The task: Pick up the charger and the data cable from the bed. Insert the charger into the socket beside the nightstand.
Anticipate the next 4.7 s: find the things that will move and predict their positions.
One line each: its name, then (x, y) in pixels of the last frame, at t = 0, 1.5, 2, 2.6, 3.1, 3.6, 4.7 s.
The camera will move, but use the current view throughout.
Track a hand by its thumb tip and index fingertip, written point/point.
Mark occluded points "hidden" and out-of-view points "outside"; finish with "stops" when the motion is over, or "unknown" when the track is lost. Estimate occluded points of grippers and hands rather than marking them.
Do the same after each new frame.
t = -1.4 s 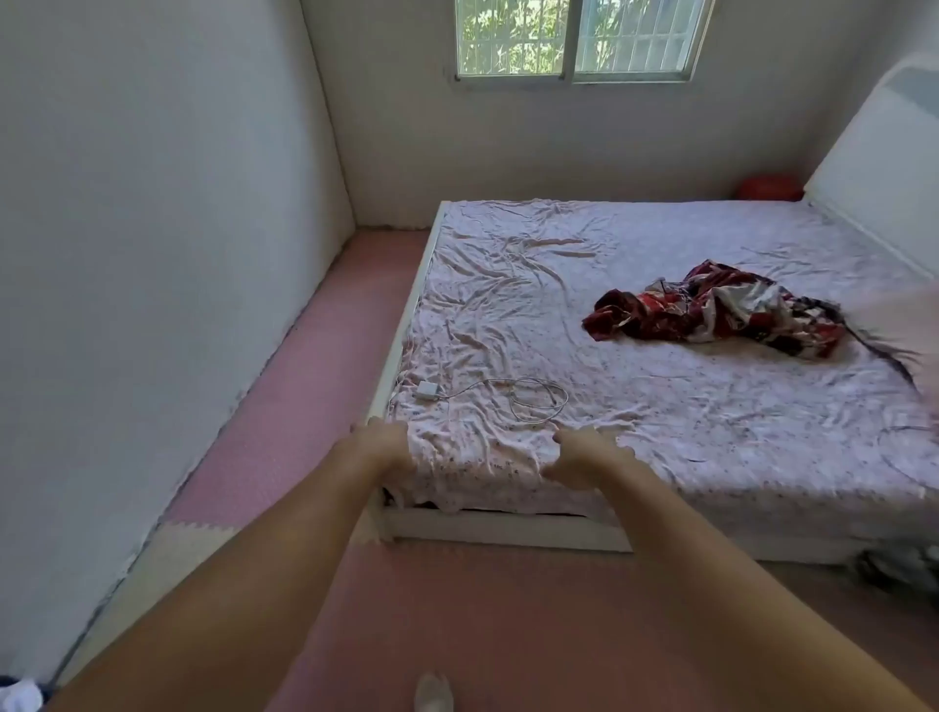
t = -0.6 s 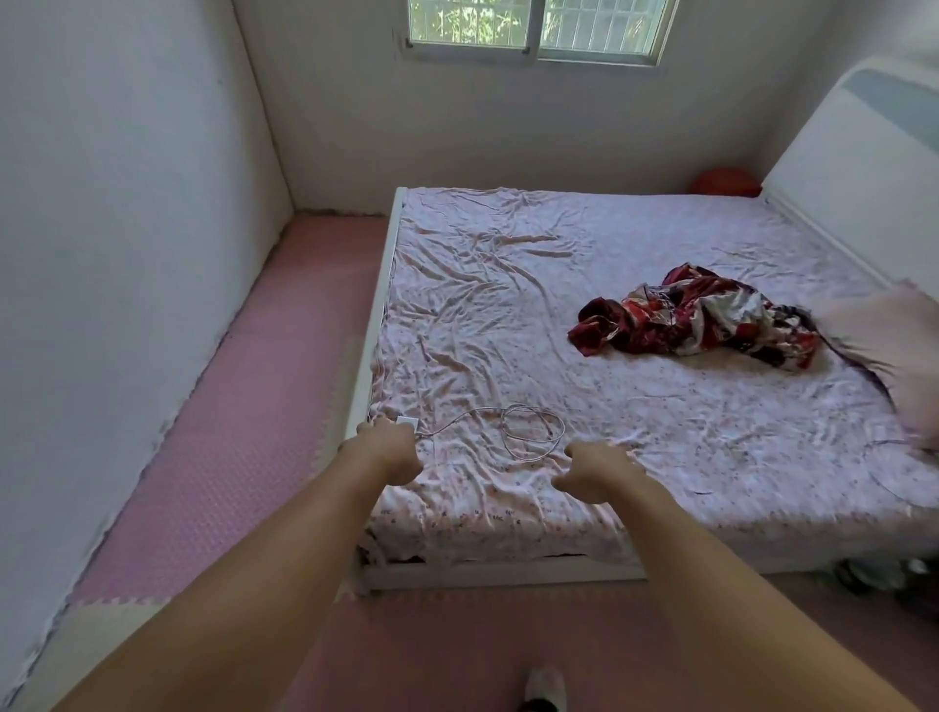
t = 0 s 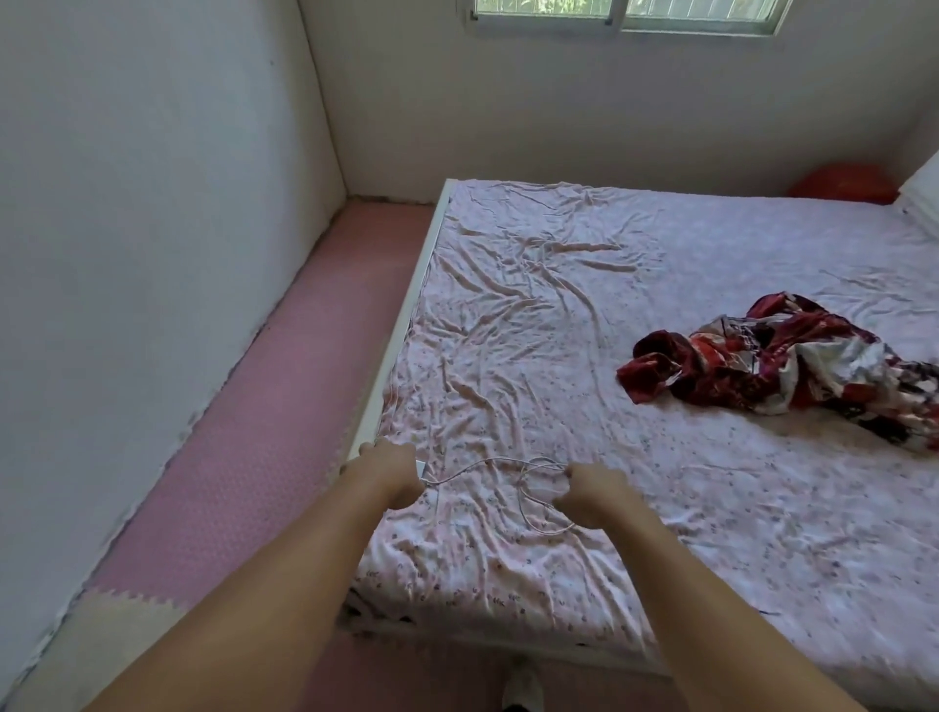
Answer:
white charger adapter: hidden (412, 467) (410, 466) (411, 468) (425, 474) (467, 449) outside
white data cable: (536, 484) (536, 484) (538, 473) (540, 460) (534, 480) (574, 532) outside
left hand: (414, 480)/(413, 456) (429, 468)/(412, 454) (428, 467)/(417, 459) (424, 465)/(421, 461) (430, 477)/(433, 468) (474, 453)/(482, 441) outside
right hand: (562, 498)/(568, 486) (551, 467)/(591, 489) unknown

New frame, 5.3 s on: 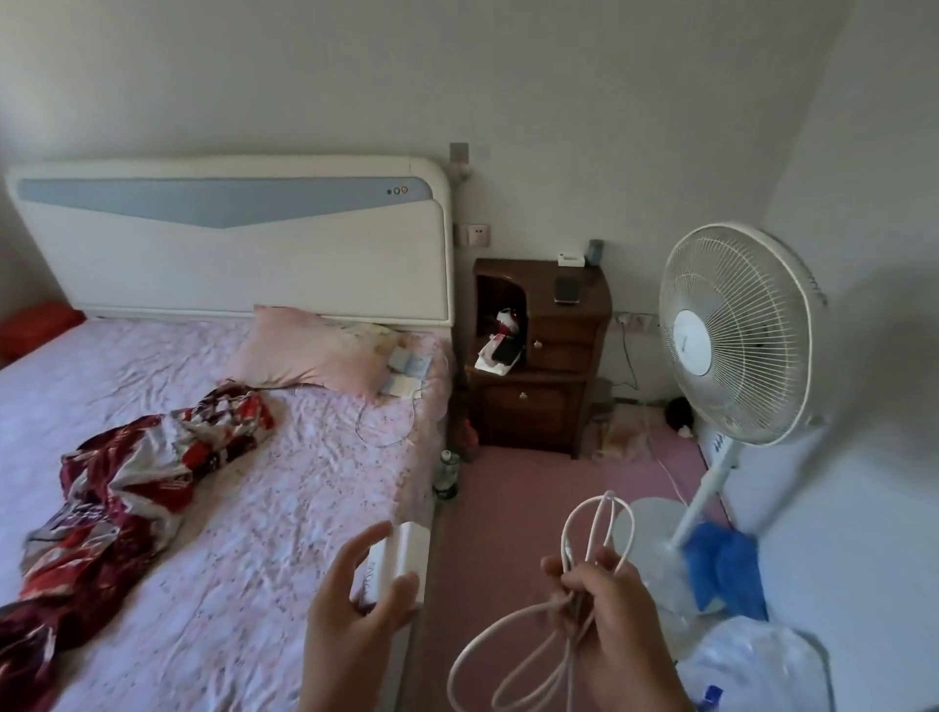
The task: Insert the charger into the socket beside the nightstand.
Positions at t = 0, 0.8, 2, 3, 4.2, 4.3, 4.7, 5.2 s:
white charger adapter: (398, 564) (424, 354) (478, 271) (480, 235) (500, 224) (498, 223) (488, 222) (488, 229)
white data cable: (558, 617) (510, 397) (560, 288) (548, 255) (557, 243) (554, 241) (537, 238) (536, 242)
left hand: (419, 576)/(401, 532) (431, 359)/(425, 337) (480, 266)/(475, 260) (482, 234)/(479, 226) (502, 221)/(496, 217) (499, 220)/(492, 216) (489, 219)/(484, 215) (488, 224)/(483, 226)
right hand: (557, 584)/(585, 563) (512, 378)/(525, 364) (567, 273)/(570, 265) (561, 238)/(563, 232) (566, 228)/(569, 225) (563, 226)/(566, 222) (547, 221)/(550, 218) (543, 227)/(545, 225)

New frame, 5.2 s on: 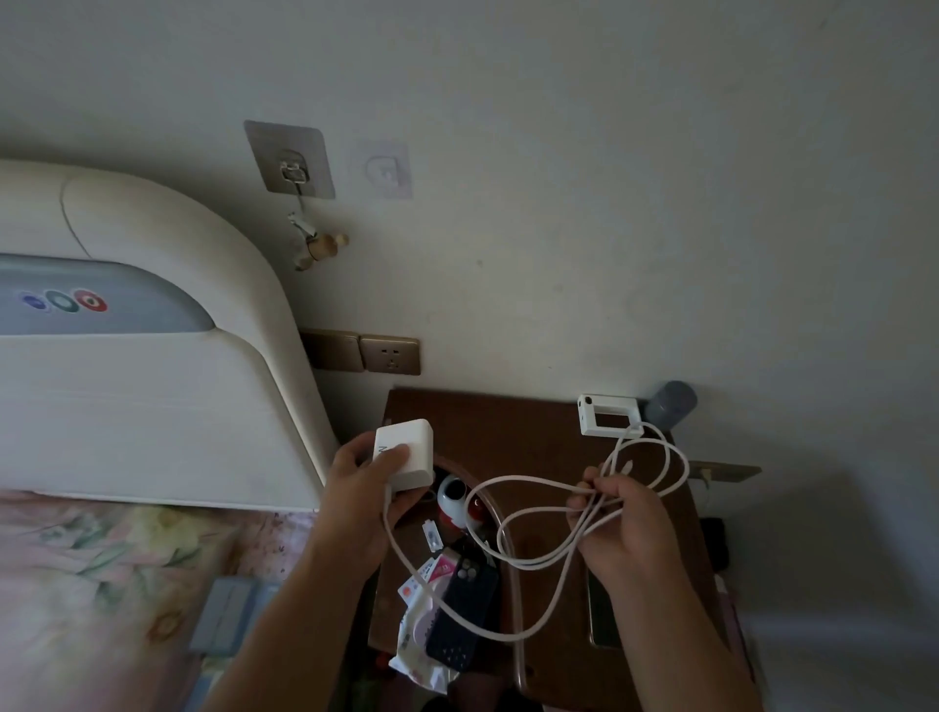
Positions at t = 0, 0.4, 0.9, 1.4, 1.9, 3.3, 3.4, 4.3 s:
white charger adapter: (405, 454) (417, 421) (401, 399) (386, 388) (389, 377) (387, 367) stops
white data cable: (558, 531) (556, 526) (522, 504) (502, 492) (493, 490) stops
left hand: (404, 448)/(388, 428) (413, 417)/(409, 401) (393, 393)/(394, 378) (391, 383)/(378, 365) (398, 372)/(383, 355) (397, 362)/(377, 355) (397, 361)/(377, 355) (398, 358)/(386, 349)
right hand: (584, 482)/(589, 464) (576, 475)/(578, 460) (536, 463)/(537, 448) (514, 455)/(515, 443) (507, 454)/(507, 439) (497, 454)/(499, 443) stops

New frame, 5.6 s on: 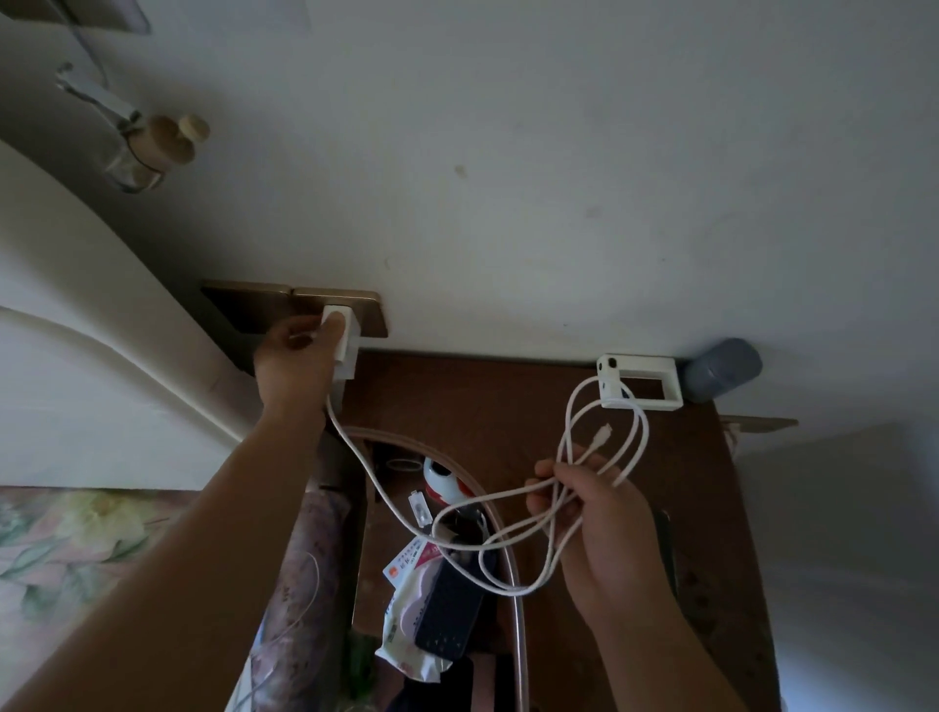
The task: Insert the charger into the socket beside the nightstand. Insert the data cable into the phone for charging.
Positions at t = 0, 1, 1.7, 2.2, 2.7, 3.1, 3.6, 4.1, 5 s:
white data cable: (536, 514) (652, 564) (647, 565) (641, 661) (626, 668) (657, 691) outside outside outside
left hand: (335, 315)/(320, 317) (441, 473)/(462, 456) (499, 498)/(526, 494) (627, 482)/(636, 455) (609, 527)/(620, 490) (605, 532)/(615, 491) (605, 531)/(615, 492) (605, 535)/(617, 496) (606, 559)/(600, 489)
right hand: (551, 469)/(541, 459) (677, 543)/(652, 561) (688, 601)/(669, 525) outside/(673, 682) (669, 704)/(664, 682) (703, 696)/(700, 707) outside outside outside

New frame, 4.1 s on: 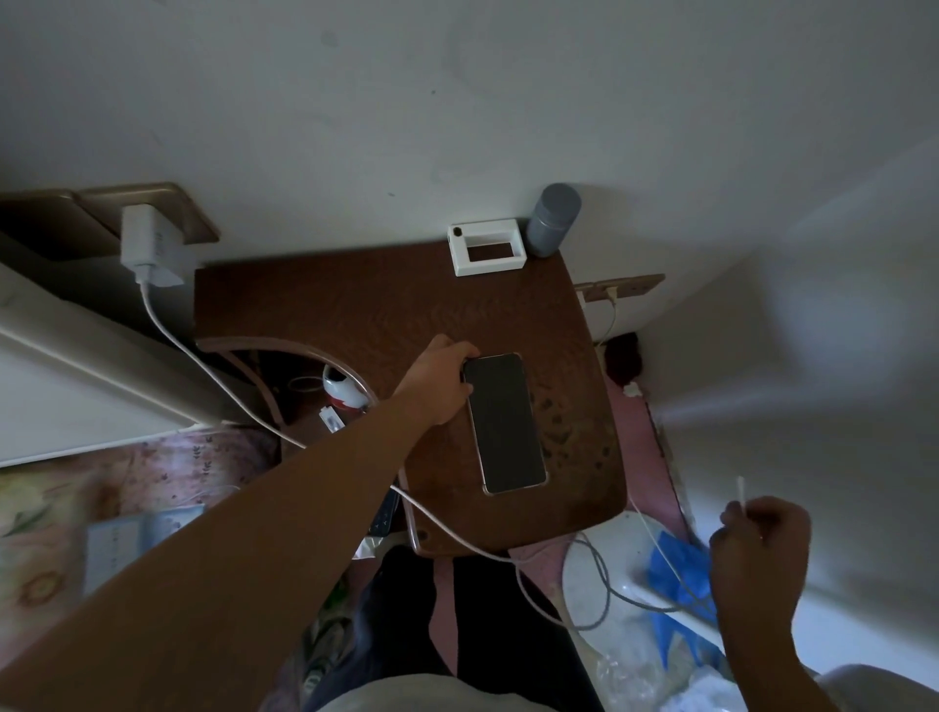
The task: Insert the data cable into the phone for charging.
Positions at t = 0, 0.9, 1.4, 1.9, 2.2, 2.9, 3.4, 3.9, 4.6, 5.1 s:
white data cable: (521, 565) (441, 575) (334, 457) (324, 458) (323, 458) (311, 456) stops
left hand: (469, 385)/(478, 351) (470, 402)/(459, 346) (468, 401)/(459, 343) (470, 402)/(466, 346) (471, 400)/(470, 348) stops
right hand: (728, 516)/(737, 503) (526, 574)/(541, 590) (518, 511)/(515, 505) (524, 506)/(526, 499) (521, 504)/(524, 496) (518, 502)/(521, 497) stops

